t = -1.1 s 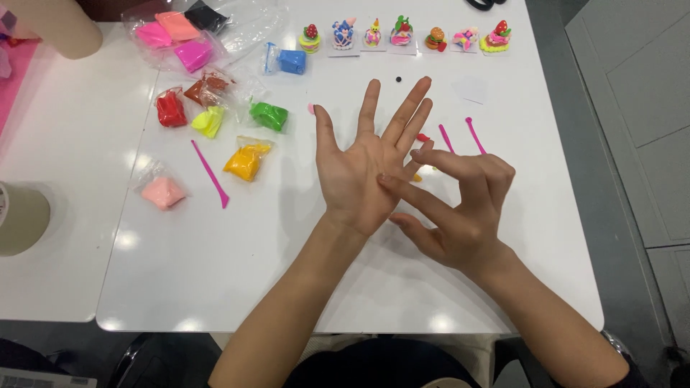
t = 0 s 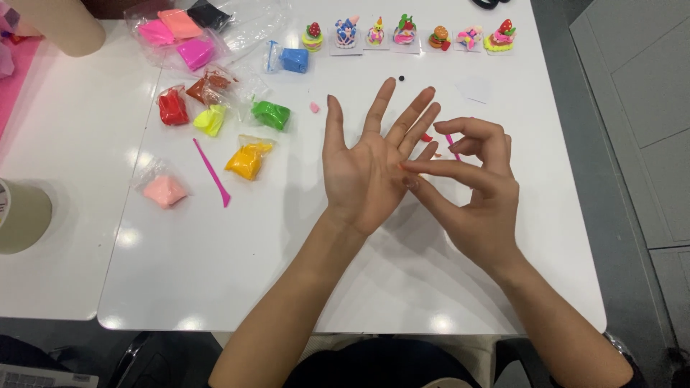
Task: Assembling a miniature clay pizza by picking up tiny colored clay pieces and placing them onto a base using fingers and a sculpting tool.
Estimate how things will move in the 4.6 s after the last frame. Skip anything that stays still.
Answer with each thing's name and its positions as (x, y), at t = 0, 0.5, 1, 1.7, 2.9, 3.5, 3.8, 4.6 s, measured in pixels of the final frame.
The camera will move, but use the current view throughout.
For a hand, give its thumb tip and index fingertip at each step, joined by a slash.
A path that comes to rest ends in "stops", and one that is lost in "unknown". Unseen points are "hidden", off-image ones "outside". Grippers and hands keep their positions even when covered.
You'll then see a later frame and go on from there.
tiny orange clay piece: (404, 167) (460, 145) (453, 148) (459, 147) hidden (452, 140) (465, 150) (482, 155)
pink ball-tipped sculpting tool: (455, 153) (455, 153) (455, 153) (455, 153) (481, 139) (565, 177) (545, 191) (571, 187)
left hand: (332, 94)/(395, 77) (445, 141)/(445, 130) (448, 144)/(451, 132) (447, 143)/(446, 130) (426, 131)/(433, 134) (444, 138)/(441, 120) (454, 150)/(456, 127) (472, 161)/(472, 118)
right hand: (406, 174)/(409, 161) (463, 145)/(473, 137) (460, 139)/(461, 136) (451, 142)/(466, 132) (476, 156)/(484, 156) (514, 166)/(516, 169) (495, 183)/(504, 186) (519, 184)/(537, 185)

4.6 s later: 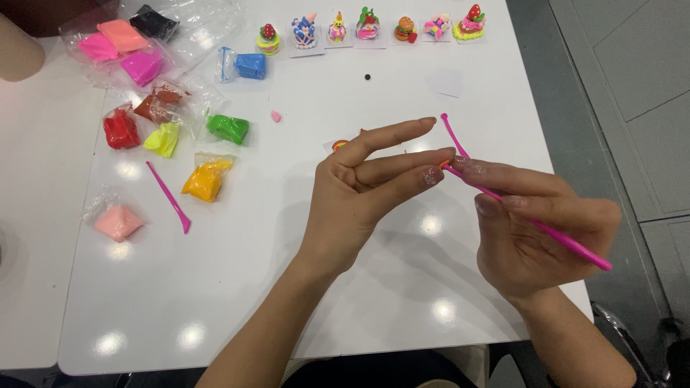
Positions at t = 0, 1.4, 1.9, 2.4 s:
tiny orange clay piece: (445, 165) (452, 188) (451, 191) (449, 196)
pink ball-tipped sculpting tool: (528, 219) (551, 194) stops
left hand: (434, 173)/(433, 123) (453, 203)/(438, 133) (451, 201)/(432, 139) (471, 220)/(441, 146)
right hand: (487, 194)/(505, 196) (519, 188)/(549, 181) (514, 192)/(543, 183) (514, 191)/(542, 182)

